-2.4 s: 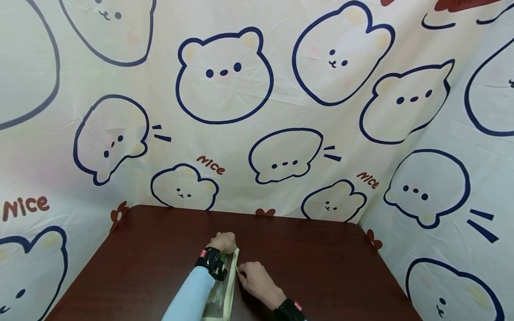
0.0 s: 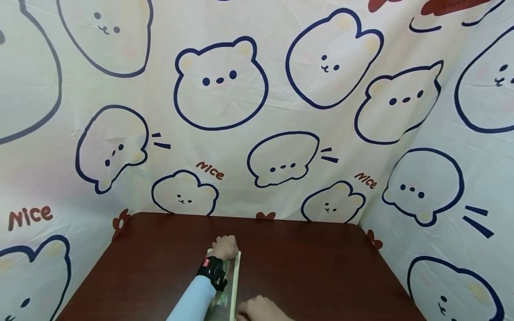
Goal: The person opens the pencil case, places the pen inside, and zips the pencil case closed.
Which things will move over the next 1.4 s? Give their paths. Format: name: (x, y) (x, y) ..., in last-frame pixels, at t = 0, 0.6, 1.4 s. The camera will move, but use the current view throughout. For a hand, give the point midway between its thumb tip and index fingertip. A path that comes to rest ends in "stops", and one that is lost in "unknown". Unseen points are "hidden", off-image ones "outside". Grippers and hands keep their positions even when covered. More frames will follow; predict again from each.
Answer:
left hand: (242, 248) (239, 234) unknown
right hand: (249, 318) (275, 254) unknown

